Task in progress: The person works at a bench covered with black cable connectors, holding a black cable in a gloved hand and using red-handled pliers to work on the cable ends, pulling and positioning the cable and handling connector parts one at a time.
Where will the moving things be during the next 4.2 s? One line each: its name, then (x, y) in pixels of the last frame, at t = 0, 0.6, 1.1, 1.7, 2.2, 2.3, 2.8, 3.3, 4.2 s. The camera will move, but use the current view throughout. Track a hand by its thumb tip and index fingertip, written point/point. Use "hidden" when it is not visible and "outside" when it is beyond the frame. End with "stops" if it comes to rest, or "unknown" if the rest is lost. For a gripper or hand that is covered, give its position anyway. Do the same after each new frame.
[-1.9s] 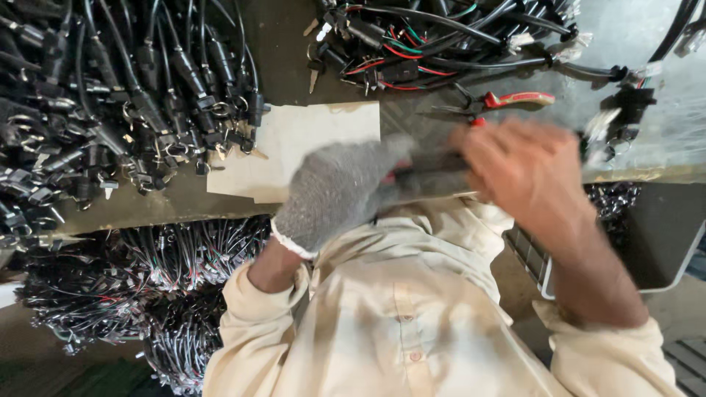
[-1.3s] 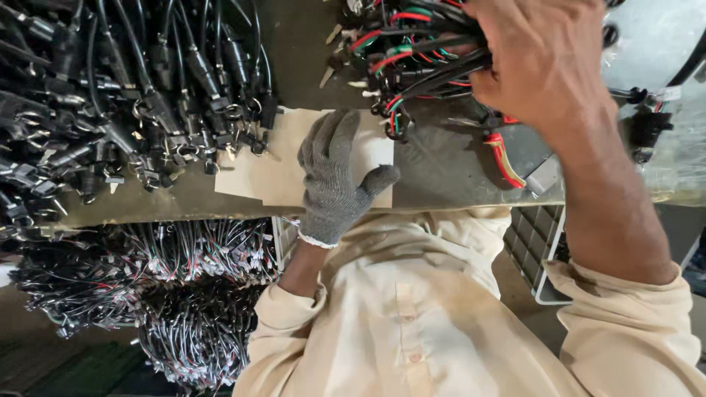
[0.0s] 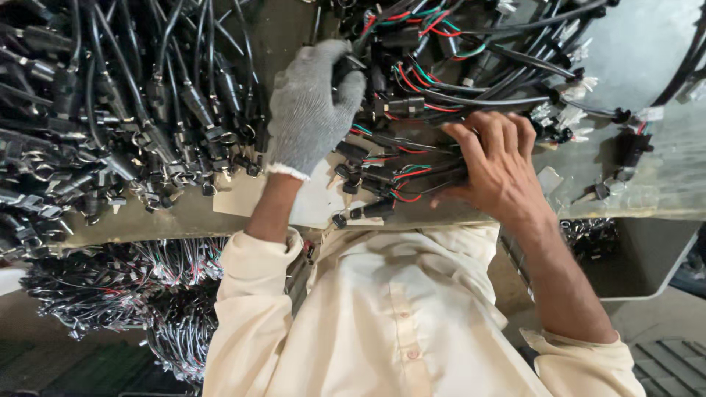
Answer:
bunch of black key-switch cables: (436, 165) (446, 156) stops
key switch with black cable: (351, 61) (459, 183) (396, 266) (469, 296) (460, 265) (447, 223) (348, 234) (325, 231) (338, 228)
left hand: (356, 77)/(340, 45) (434, 253)/(434, 234) (370, 239)/(380, 224) (437, 290)/(446, 272) (428, 278)/(431, 276) (408, 254)/(417, 250) (395, 248)/(392, 223) (405, 245)/(394, 226) (415, 261)/(417, 224)
right hand: (434, 204)/(452, 125) (500, 187)/(442, 181) (405, 302)/(395, 287) (493, 299)/(460, 291) (625, 240)/(582, 250) (582, 190)/(514, 188) (413, 242)/(419, 208) (414, 237)/(413, 214) (416, 249)/(399, 237)

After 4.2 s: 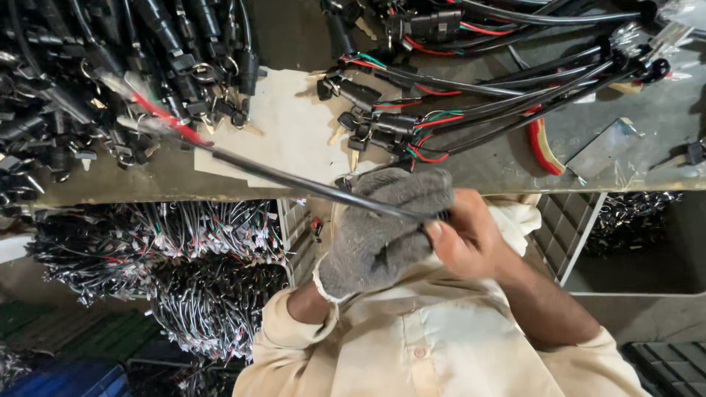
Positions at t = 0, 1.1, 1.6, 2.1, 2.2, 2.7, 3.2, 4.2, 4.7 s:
red-handled pliers: (535, 130) (535, 130) (535, 130) (535, 130) (535, 130) (589, 131) (451, 183) (448, 191) (449, 191)
bunch of black key-switch cables: (485, 105) (477, 106) (481, 26) (499, 5) stops
key switch with black cable: (342, 196) (303, 136) (329, 129) (402, 123) (417, 117) (492, 123) (477, 158) (483, 127) (507, 180)
left hand: (433, 239)/(438, 192) (373, 221)/(377, 199) (365, 221)/(376, 214) (383, 218)/(390, 203) (382, 220)/(391, 204) (409, 204)/(440, 173) (402, 230)/(409, 177) (399, 201)/(398, 159) (424, 248)/(435, 170)
right hand: (434, 226)/(415, 211) (485, 147)/(480, 75) (536, 58)/(528, 5) unknown

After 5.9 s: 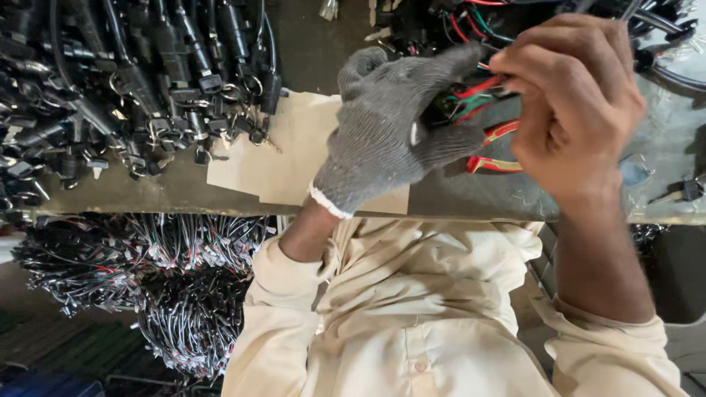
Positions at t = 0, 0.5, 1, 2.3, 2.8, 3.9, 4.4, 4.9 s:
key switch with black cable: (485, 86) (475, 69) (460, 130) (379, 229) (504, 283) (368, 178) (348, 215) (350, 206)
key switch with black cable: hidden hidden (449, 105) (426, 59) stops
left hand: (484, 151)/(466, 47) (457, 150)/(444, 60) (425, 153)/(423, 95) (340, 217)/(334, 178) (493, 301)/(506, 278) (431, 217)/(428, 194) (433, 222)/(417, 196) (436, 224)/(424, 197)
right hand: (538, 83)/(520, 67) (484, 83)/(505, 71) (441, 162)/(450, 136) (402, 254)/(409, 239) (601, 301)/(527, 281) (437, 230)/(435, 202) (446, 211)/(443, 177) (438, 219)/(443, 184)

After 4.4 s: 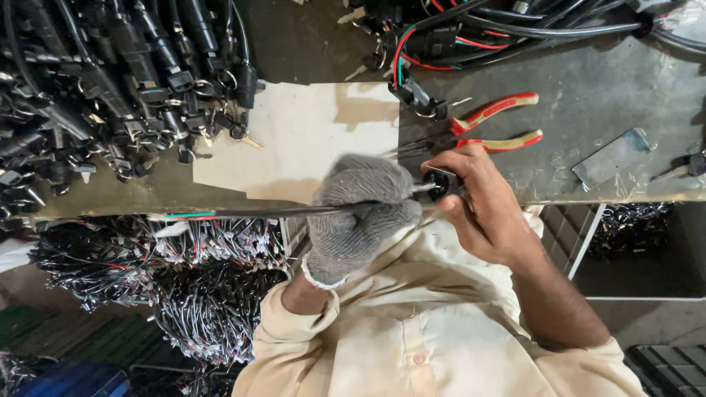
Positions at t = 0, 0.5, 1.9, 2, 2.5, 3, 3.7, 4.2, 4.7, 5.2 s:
red-handled pliers: (463, 133) (463, 133) (463, 133) (468, 133) (467, 173) (459, 179) (455, 203) (466, 202) (506, 129) (505, 121)
key switch with black cable: (336, 207) (339, 198) (357, 110) (365, 99) (486, 147) (477, 144) (487, 137) (518, 169) (223, 105) hidden
key switch with black cable: (404, 40) (404, 40) (404, 40) (404, 40) (404, 40) (404, 40) (404, 40) (404, 40) (404, 40) (476, 36)
left hand: (423, 210)/(405, 185) (427, 212)/(414, 185) (380, 173)/(398, 150) (378, 170)/(392, 153) (414, 214)/(425, 177) (426, 231)/(414, 160) (414, 208)/(411, 169) (434, 248)/(447, 179) (280, 126)/(210, 79) (469, 56)/(445, 45)
right hand: (439, 198)/(433, 162) (431, 206)/(433, 170) (412, 208)/(455, 141) (438, 180)/(475, 120) (446, 189)/(459, 164) (442, 186)/(452, 157) (439, 203)/(455, 182) (412, 183)/(452, 173) (450, 154)/(505, 108) (458, 147)/(525, 100)

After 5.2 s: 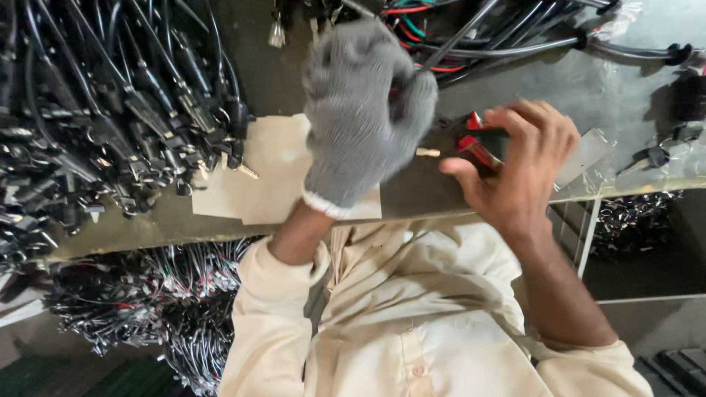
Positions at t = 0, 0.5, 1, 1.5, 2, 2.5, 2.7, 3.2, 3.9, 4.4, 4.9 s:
key switch with black cable: (432, 61) (507, 199) (384, 219) (495, 276) (526, 270) (344, 199) (350, 222) (325, 185) (481, 188) (524, 283) (361, 180)
left hand: (430, 78)/(407, 71) (386, 211)/(394, 188) (301, 231)/(345, 224) (479, 323)/(471, 274) (454, 291)/(457, 267) (398, 200)/(387, 184) (404, 218)/(392, 206) (385, 208)/(394, 203) (460, 233)/(461, 234) (484, 287)/(488, 275) (424, 212)/(414, 191)
right hand: (436, 160)/(493, 112) (454, 234)/(429, 252) (372, 261)/(386, 246) (653, 315)/(520, 308) (684, 218)/(665, 223) (411, 209)/(417, 177) (436, 218)/(426, 186) (441, 210)/(425, 187) (507, 214)/(457, 171) outside/(611, 265) (459, 219)/(449, 184)

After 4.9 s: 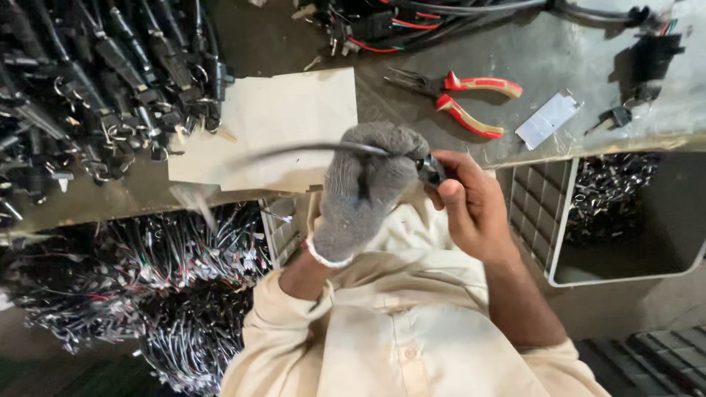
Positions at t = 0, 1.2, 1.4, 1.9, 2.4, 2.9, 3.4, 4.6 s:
red-handled pliers: (448, 93) (448, 93) (448, 93) (448, 93) (448, 93) (448, 93) (451, 143) (424, 175)
key switch with black cable: (342, 148) (352, 120) (367, 100) (333, 143) (312, 191) (338, 82) (428, 113) (430, 108)
left hand: (404, 175)/(394, 155) (403, 180)/(394, 144) (390, 191)/(379, 144) (413, 195)/(424, 153) (403, 205)/(406, 194) (359, 151)/(370, 137) (404, 197)/(403, 157) (383, 190)/(368, 142)
right hand: (438, 188)/(430, 157) (416, 187)/(417, 153) (422, 174)/(408, 146) (419, 192)/(410, 194) (405, 223)/(377, 195) (407, 152)/(456, 84) (420, 166)/(422, 127) (422, 186)/(435, 164)

